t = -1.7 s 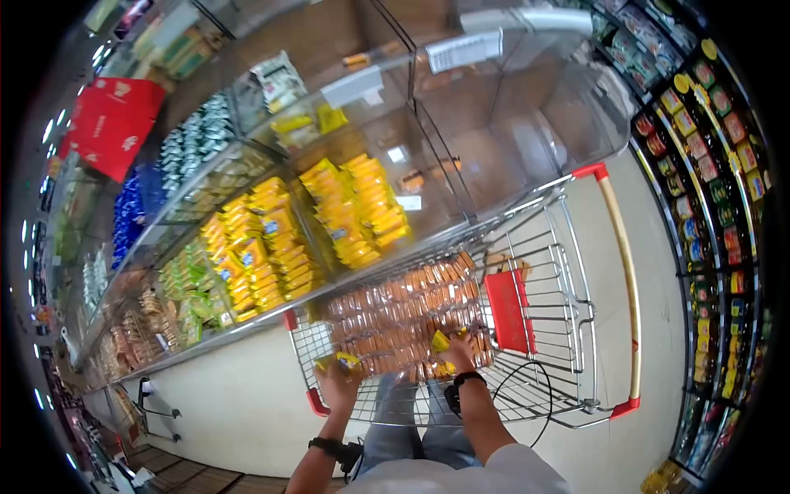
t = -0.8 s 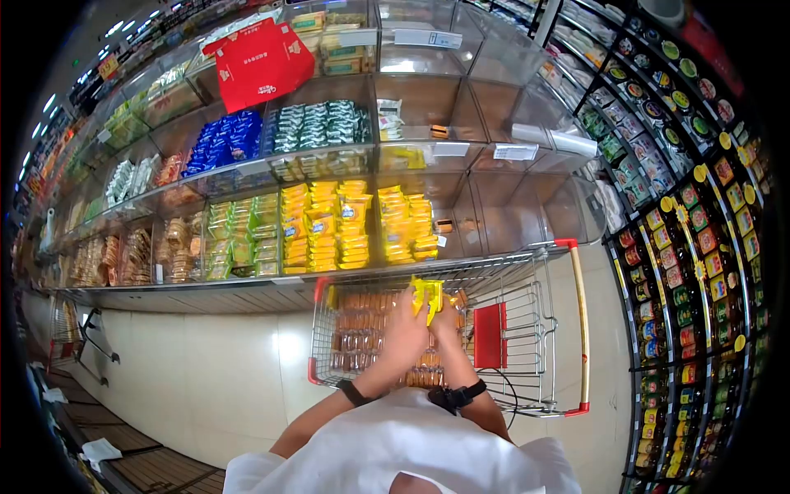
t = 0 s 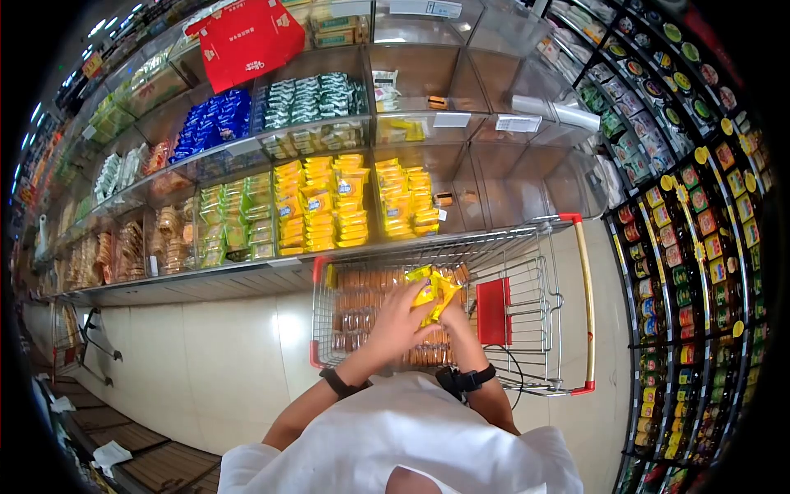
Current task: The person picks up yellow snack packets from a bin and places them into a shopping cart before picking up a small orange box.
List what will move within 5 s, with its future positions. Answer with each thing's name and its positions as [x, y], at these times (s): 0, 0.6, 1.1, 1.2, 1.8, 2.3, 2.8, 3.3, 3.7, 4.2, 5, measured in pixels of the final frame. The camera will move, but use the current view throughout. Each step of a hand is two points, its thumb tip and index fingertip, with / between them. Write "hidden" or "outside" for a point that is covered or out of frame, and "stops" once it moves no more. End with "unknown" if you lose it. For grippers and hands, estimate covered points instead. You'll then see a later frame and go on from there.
bunch of yellow snack packets: [438, 290] [431, 287] [432, 292] [432, 292] [434, 285] [431, 260] [426, 260] [444, 262] [465, 260] [462, 261] [469, 260]
small bunch of yellow snack packets: [422, 289] [417, 289] [407, 294] [409, 295] [399, 290] [420, 290] [425, 291] [412, 275] [399, 210] [400, 206] [416, 181]
left hand: [432, 323]/[435, 301] [427, 322]/[420, 287] [405, 291]/[399, 275] [407, 293]/[400, 274] [402, 285]/[385, 280] [411, 295]/[399, 284] [415, 308]/[408, 280] [407, 284]/[400, 261] [407, 223]/[403, 206] [401, 223]/[395, 209] [421, 195]/[424, 179]
right hand: [424, 291]/[424, 285] [420, 292]/[437, 275] [421, 287]/[432, 273] [414, 294]/[432, 275] [419, 281]/[439, 261] [427, 261]/[439, 250] [426, 263]/[439, 253] [418, 287]/[436, 268] [454, 272]/[472, 259] [452, 274]/[470, 260] [462, 270]/[478, 257]

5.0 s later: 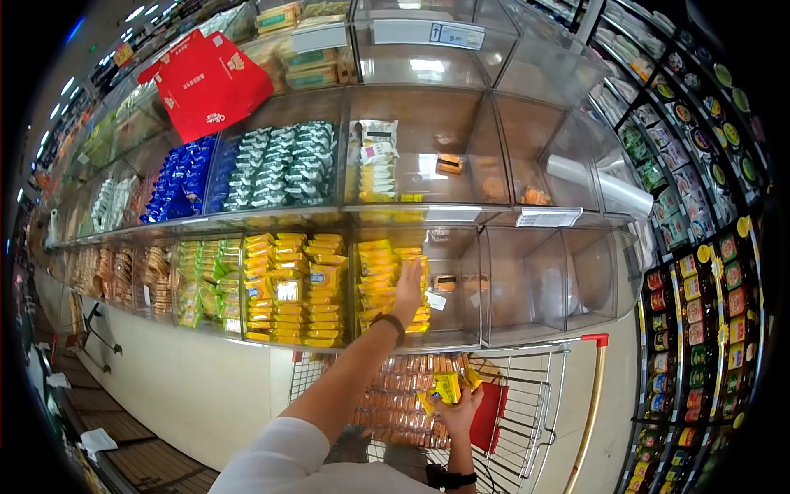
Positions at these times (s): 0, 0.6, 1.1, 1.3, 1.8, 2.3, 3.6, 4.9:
bunch of yellow snack packets: [448, 388] [438, 385] [365, 415] [350, 410] [348, 426] [415, 449] [194, 350] [206, 282]
left hand: [410, 292]/[418, 271] [429, 346]/[418, 329] [345, 405]/[360, 384] [338, 401]/[339, 378] [337, 411]/[338, 390] [404, 438]/[399, 413] [189, 345]/[195, 330] [201, 297]/[205, 271]
right hand: [435, 399]/[460, 386] [433, 395]/[452, 371] [370, 422]/[388, 400] [347, 423]/[368, 398] [344, 446]/[356, 419] [418, 470]/[428, 439] [192, 354]/[199, 337] [216, 281]/[223, 269]

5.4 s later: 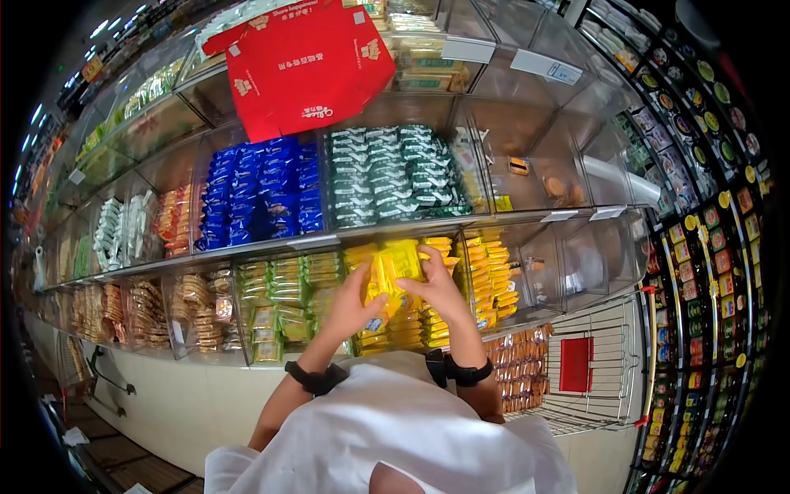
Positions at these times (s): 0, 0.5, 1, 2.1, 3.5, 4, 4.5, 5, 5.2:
bunch of yellow snack packets: [394, 274] [422, 258] [435, 252] [410, 281] [415, 274] [404, 294] [418, 271] [409, 283] [404, 284]
left hand: [377, 295]/[364, 262] [386, 265]/[373, 252] [394, 243]/[379, 241] [394, 259]/[394, 254] [398, 263]/[388, 261] [394, 256]/[388, 261] [390, 254]/[376, 259] [402, 255]/[380, 253] [395, 256]/[378, 258]
right hand: [400, 280]/[413, 250] [442, 261]/[440, 242] [452, 260]/[466, 233] [415, 306]/[427, 265] [418, 283]/[421, 258] [410, 314]/[415, 280] [413, 287]/[426, 272] [404, 305]/[424, 273] [401, 306]/[421, 276]

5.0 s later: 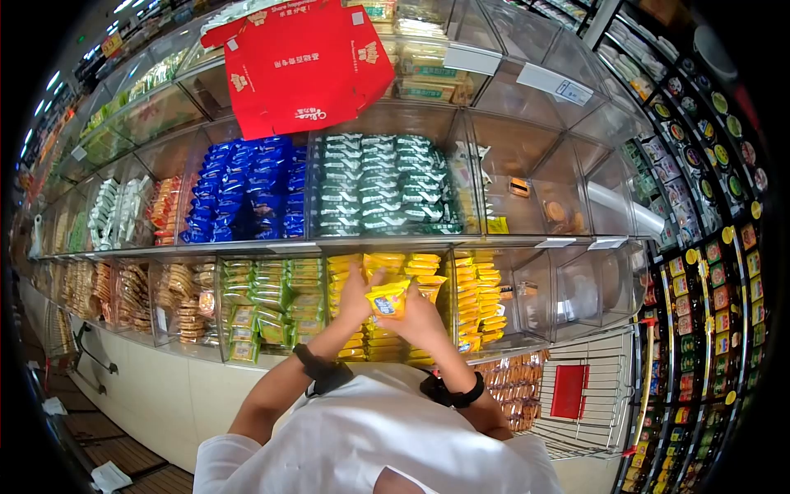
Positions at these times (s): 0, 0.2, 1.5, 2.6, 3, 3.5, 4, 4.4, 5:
bunch of yellow snack packets: [388, 300] [383, 300] [383, 327] [382, 309] [391, 282] [390, 280] [392, 276] [391, 274] [382, 280]
left hand: [383, 270]/[362, 265] [377, 270]/[361, 270] [392, 291]/[377, 292] [350, 268]/[380, 283] [352, 279]/[374, 280] [365, 283]/[365, 286] [362, 282]/[361, 284] [362, 284]/[361, 276] [366, 281]/[354, 268]
right hand: [379, 322]/[405, 291] [376, 323]/[400, 294] [401, 350]/[390, 313] [388, 334]/[384, 292] [393, 287]/[394, 273] [402, 280]/[396, 271] [419, 274]/[414, 263] [410, 276]/[407, 263] [390, 290]/[389, 273]

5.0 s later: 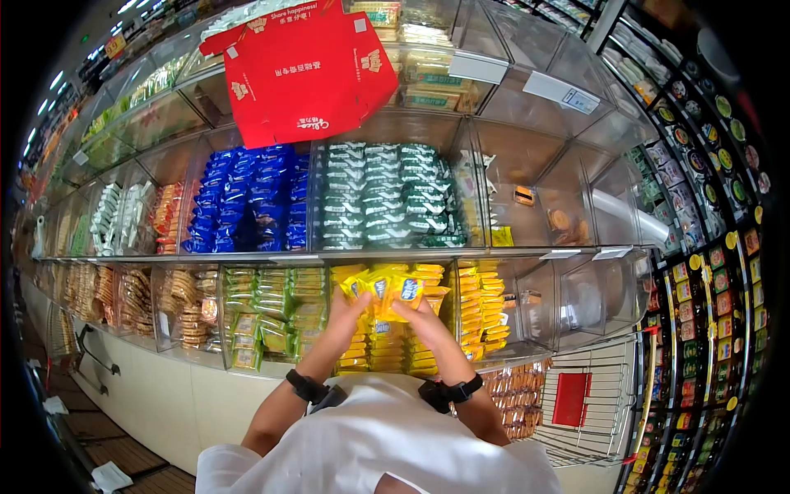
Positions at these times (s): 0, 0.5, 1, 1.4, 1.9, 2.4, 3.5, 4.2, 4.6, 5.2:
bunch of yellow snack packets: [385, 293] [374, 303] [363, 309] [367, 312] [369, 314] [373, 318] [402, 332] [408, 387] [458, 394] [496, 292]
left hand: [369, 294]/[357, 280] [339, 285]/[353, 283] [335, 287]/[363, 287] [335, 287]/[367, 287] [341, 286]/[373, 290] [349, 288]/[381, 295] [375, 303]/[389, 306] [353, 326]/[359, 328] [345, 342]/[352, 340] [298, 325]/[302, 323]
right hand: [393, 303]/[392, 286] [368, 324]/[377, 294] [353, 336]/[375, 288] [362, 328]/[380, 296] [364, 329]/[366, 302] [366, 334]/[364, 316] [404, 347]/[401, 320] [403, 406]/[415, 365] [447, 406]/[484, 375] [508, 316]/[504, 275]

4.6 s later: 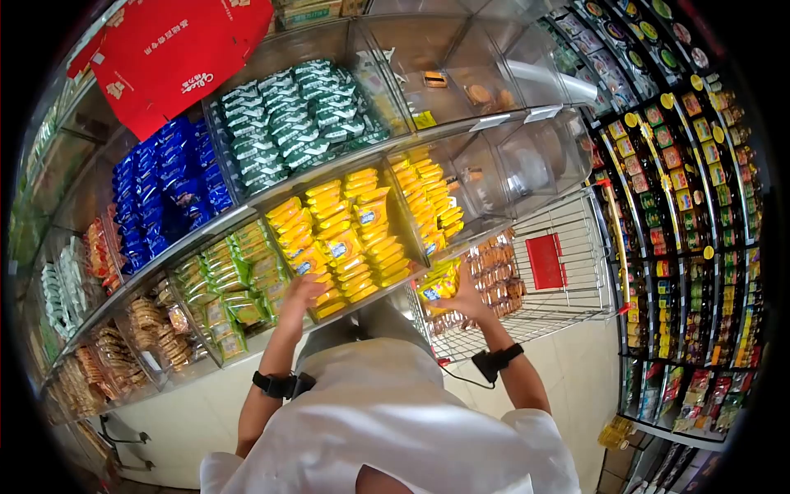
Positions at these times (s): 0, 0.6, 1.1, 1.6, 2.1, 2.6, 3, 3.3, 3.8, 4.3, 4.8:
bunch of yellow snack packets: [438, 287] [438, 174] [434, 171] [434, 173] [435, 173] [436, 173] [435, 172] [433, 171] [435, 175] stops
left hand: [309, 281]/[315, 276] [258, 285]/[262, 281] [267, 275]/[267, 274] [268, 274]/[271, 272] unknown
right hand: [432, 302]/[455, 260] [457, 196]/[438, 158] [441, 190]/[423, 161] [437, 194]/[425, 161] unknown

